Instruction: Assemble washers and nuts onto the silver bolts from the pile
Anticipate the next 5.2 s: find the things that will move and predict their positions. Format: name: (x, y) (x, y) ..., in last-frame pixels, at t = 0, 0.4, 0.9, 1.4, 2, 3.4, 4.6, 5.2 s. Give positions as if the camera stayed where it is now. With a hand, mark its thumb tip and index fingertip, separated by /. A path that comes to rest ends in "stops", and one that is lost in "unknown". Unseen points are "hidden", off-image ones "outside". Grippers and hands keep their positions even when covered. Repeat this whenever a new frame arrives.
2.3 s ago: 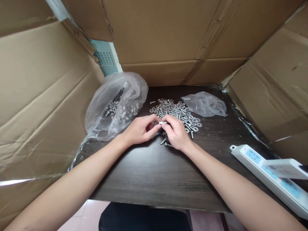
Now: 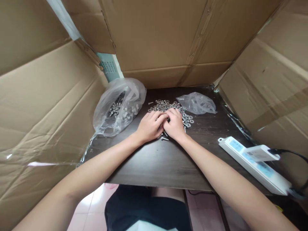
silver bolt: hidden hidden (152, 120) (154, 119) (149, 113) (150, 115) (153, 117) (150, 113)
left hand: (162, 124)/(166, 117) (155, 120)/(157, 113) (155, 121)/(152, 118) (151, 120)/(154, 118) (147, 112)/(149, 115) (149, 116)/(149, 117) (153, 119)/(153, 119) (150, 115)/(150, 116)
right hand: (164, 117)/(162, 120) (160, 118)/(160, 118) (160, 119)/(159, 120) (157, 121)/(156, 121) (154, 121)/(152, 117) (157, 121)/(155, 120) (156, 118)/(151, 120) (158, 119)/(157, 119)

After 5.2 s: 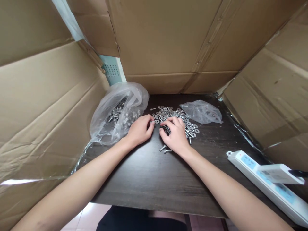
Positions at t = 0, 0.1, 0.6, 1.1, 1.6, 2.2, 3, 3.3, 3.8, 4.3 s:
silver bolt: (154, 121) (153, 120) (151, 120) (151, 121) (152, 120) (153, 123) (158, 125) (154, 118) (157, 122) (157, 123)
flat silver washer: (157, 121) (157, 121) (156, 130) (154, 137) (155, 137) (160, 128) (159, 126) (154, 118) (157, 122) (157, 123)
small silver nut: hidden hidden hidden hidden hidden hidden hidden hidden (161, 131) (163, 124)
left hand: (153, 122)/(153, 124) (152, 120)/(152, 125) (148, 126)/(151, 124) (150, 127)/(151, 125) (150, 127)/(151, 126) (153, 128)/(151, 128) (158, 128)/(157, 131) (154, 120)/(155, 122) (157, 124)/(157, 124) (157, 125)/(157, 124)
right hand: (162, 128)/(161, 127) (161, 128)/(159, 126) (156, 133)/(157, 138) (156, 137)/(153, 137) (157, 138)/(157, 137) (161, 129)/(159, 128) (162, 128)/(158, 127) (162, 129)/(161, 129) (161, 132)/(161, 131) (164, 126)/(163, 127)

